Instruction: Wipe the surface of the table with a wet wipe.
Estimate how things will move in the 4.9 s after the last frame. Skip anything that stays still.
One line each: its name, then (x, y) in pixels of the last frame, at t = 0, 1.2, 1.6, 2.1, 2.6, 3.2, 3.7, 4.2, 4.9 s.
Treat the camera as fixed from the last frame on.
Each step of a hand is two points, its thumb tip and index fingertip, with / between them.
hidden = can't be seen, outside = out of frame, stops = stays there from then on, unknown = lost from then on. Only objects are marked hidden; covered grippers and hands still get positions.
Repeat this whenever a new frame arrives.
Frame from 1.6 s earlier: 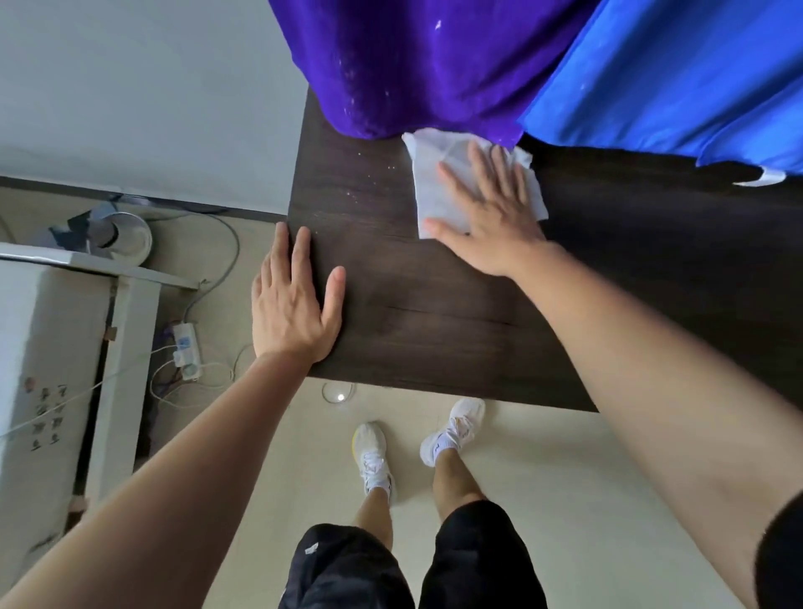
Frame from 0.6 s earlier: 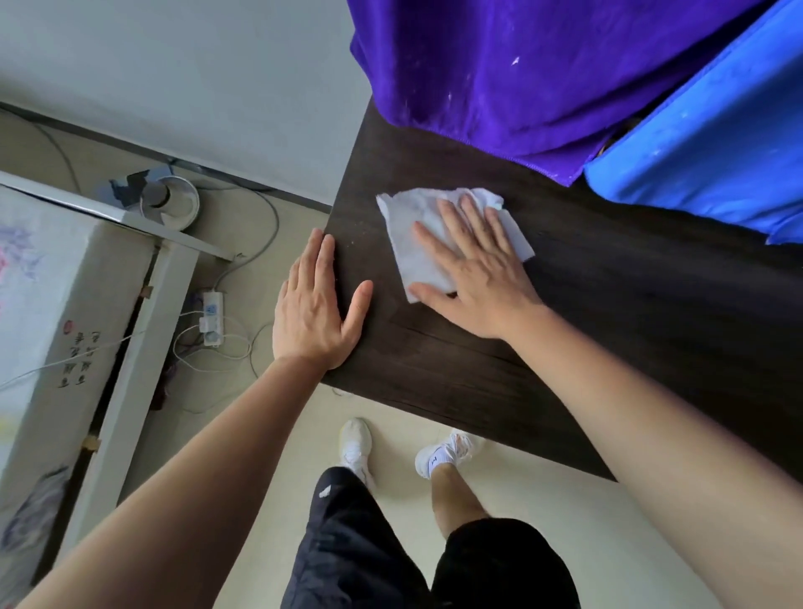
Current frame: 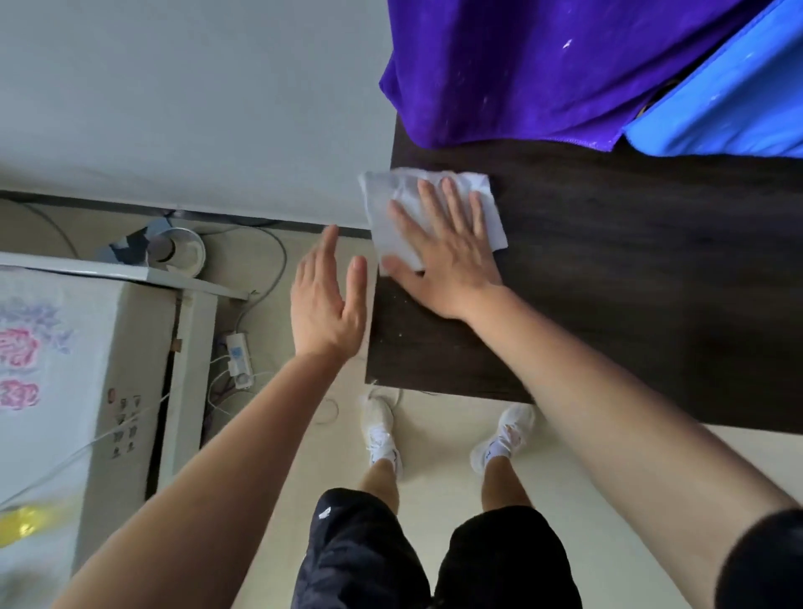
white wet wipe: (430, 216) (482, 340) (439, 323) (742, 353) outside outside outside outside outside
left hand: (357, 257)/(334, 228) (400, 205)/(397, 164) (400, 204)/(396, 164) (564, 292)/(559, 242) outside outside outside outside outside
right hand: (389, 261)/(397, 203) (430, 364)/(456, 309) (387, 352)/(413, 296) (668, 362)/(717, 318) outside outside outside outside outside

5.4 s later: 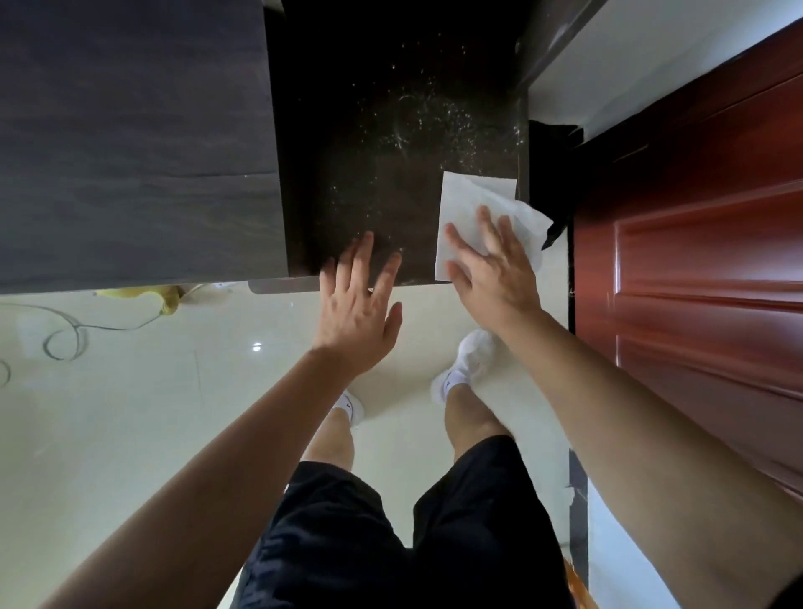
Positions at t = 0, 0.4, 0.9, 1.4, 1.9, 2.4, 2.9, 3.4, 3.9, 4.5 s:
white wet wipe: (489, 226) (467, 142) (475, 187) (451, 188) (422, 145) (393, 82) (387, 71) (366, 124) (417, 190) (488, 210)
left hand: (395, 302)/(389, 255) (404, 306)/(390, 271) (401, 310)/(392, 270) (410, 299)/(394, 268) (401, 291)/(396, 261) (397, 290)/(393, 261) (401, 292)/(397, 260) (340, 330)/(321, 300) (334, 330)/(305, 293) (336, 335)/(307, 294)
right hand: (454, 266)/(454, 231) (431, 186)/(422, 147) (448, 233)/(434, 199) (425, 237)/(412, 204) (397, 195)/(386, 159) (355, 135)/(351, 91) (345, 120)/(340, 78) (325, 184)/(314, 138) (385, 230)/(374, 196) (462, 246)/(449, 220)

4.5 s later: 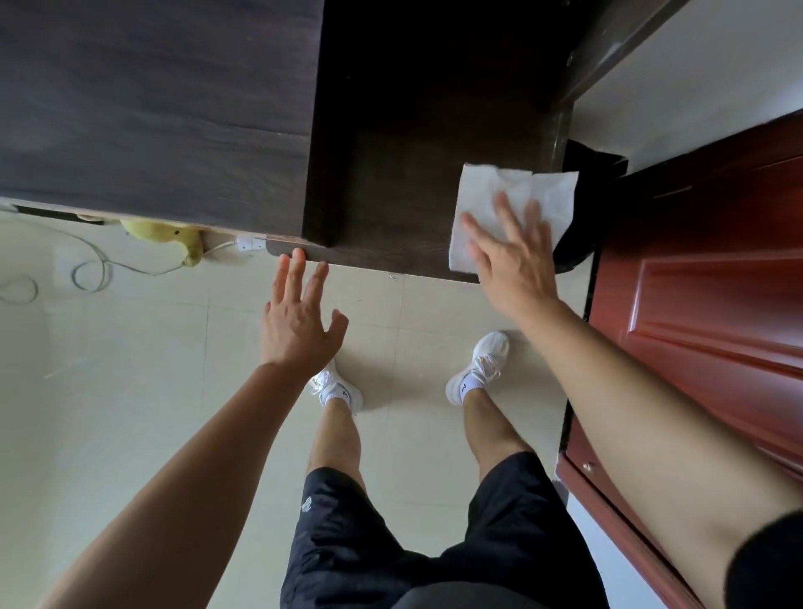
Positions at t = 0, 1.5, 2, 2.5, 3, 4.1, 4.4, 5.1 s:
white wet wipe: (509, 216) (540, 128) (526, 197) (517, 241) (526, 248) outside outside outside
left hand: (338, 309)/(318, 264) (418, 277)/(417, 232) (417, 286)/(418, 235) (420, 288)/(420, 231) (413, 295)/(422, 233) (354, 29)/outside (368, 39)/outside (355, 40)/outside
right hand: (477, 246)/(469, 219) (516, 153)/(527, 117) (502, 222)/(514, 191) (494, 270)/(504, 241) (512, 273)/(519, 267) outside outside outside

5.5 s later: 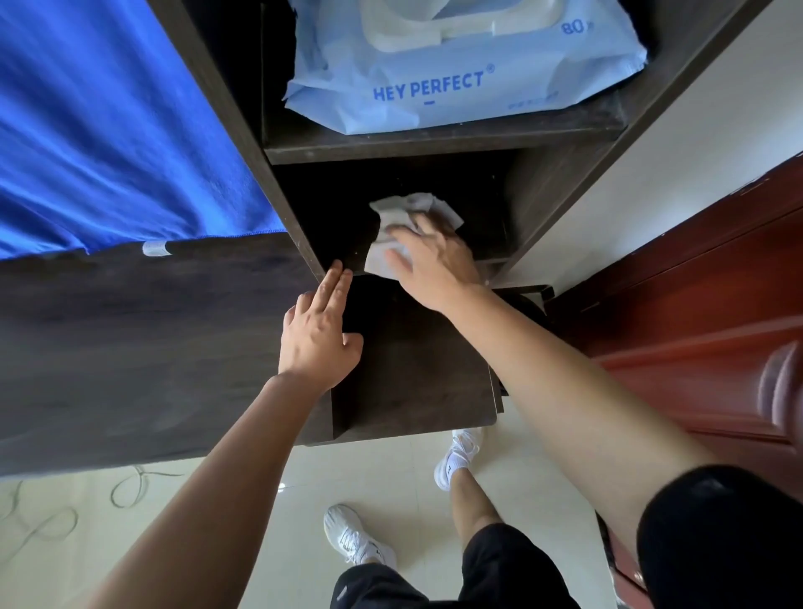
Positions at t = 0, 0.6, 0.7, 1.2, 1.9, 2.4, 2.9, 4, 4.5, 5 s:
white wet wipe: (409, 229) (422, 222) (441, 219) (383, 250) (433, 241) (368, 250) (404, 243) (382, 285) (406, 329) (471, 389)
left hand: (347, 336)/(343, 271) (348, 338)/(344, 271) (349, 337)/(344, 271) (317, 360)/(318, 319) (335, 367)/(322, 329) (333, 373)/(322, 330) (335, 377)/(323, 331) (330, 378)/(324, 329) (333, 378)/(323, 328) (351, 383)/(330, 335)
right hand: (391, 251)/(391, 229) (417, 239)/(404, 223) (432, 237)/(421, 218) (378, 282)/(363, 256) (416, 266)/(411, 245) (354, 277)/(349, 255) (388, 273)/(381, 241) (405, 312)/(386, 306) (380, 346)/(376, 321) (469, 400)/(464, 393)

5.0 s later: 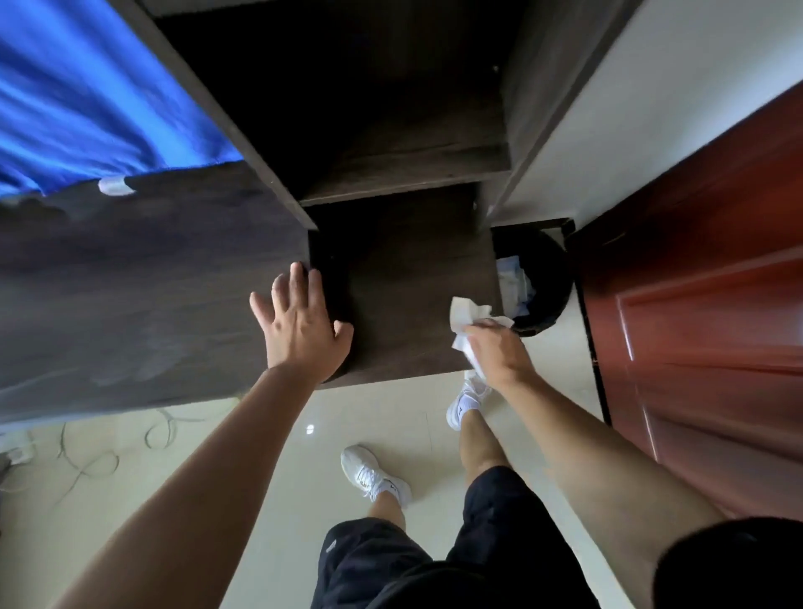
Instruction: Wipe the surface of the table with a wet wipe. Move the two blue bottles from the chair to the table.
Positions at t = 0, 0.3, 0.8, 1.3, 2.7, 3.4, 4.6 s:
white wet wipe: (476, 329) (552, 294) (534, 294) (517, 299) stops
left hand: (341, 324)/(315, 273) (459, 330)/(463, 285) (491, 300)/(491, 264) (542, 291)/(546, 251) unknown
right hand: (473, 341)/(468, 334) (580, 313)/(576, 298) (543, 294)/(565, 269) (624, 317)/(647, 300) unknown

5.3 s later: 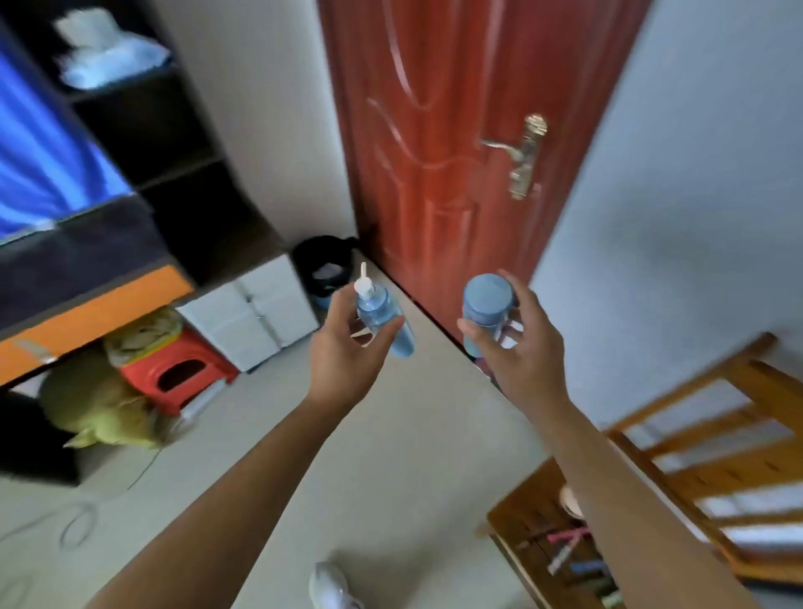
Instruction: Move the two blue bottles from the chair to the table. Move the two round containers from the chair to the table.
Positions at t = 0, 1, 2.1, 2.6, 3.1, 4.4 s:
blue bottle with white pump: (383, 316) outside outside (48, 185) (29, 173) hidden
blue bottle with round blue cap: (486, 313) outside (43, 178) (88, 182) (58, 167) hidden
left hand: (401, 322)/(375, 296) outside outside (63, 188)/(44, 184) (4, 176)/outside (289, 463)/(336, 407)
right hand: (464, 321)/(497, 275) outside (30, 180)/(48, 164) (78, 188)/(91, 173) (58, 168)/(76, 145) outside

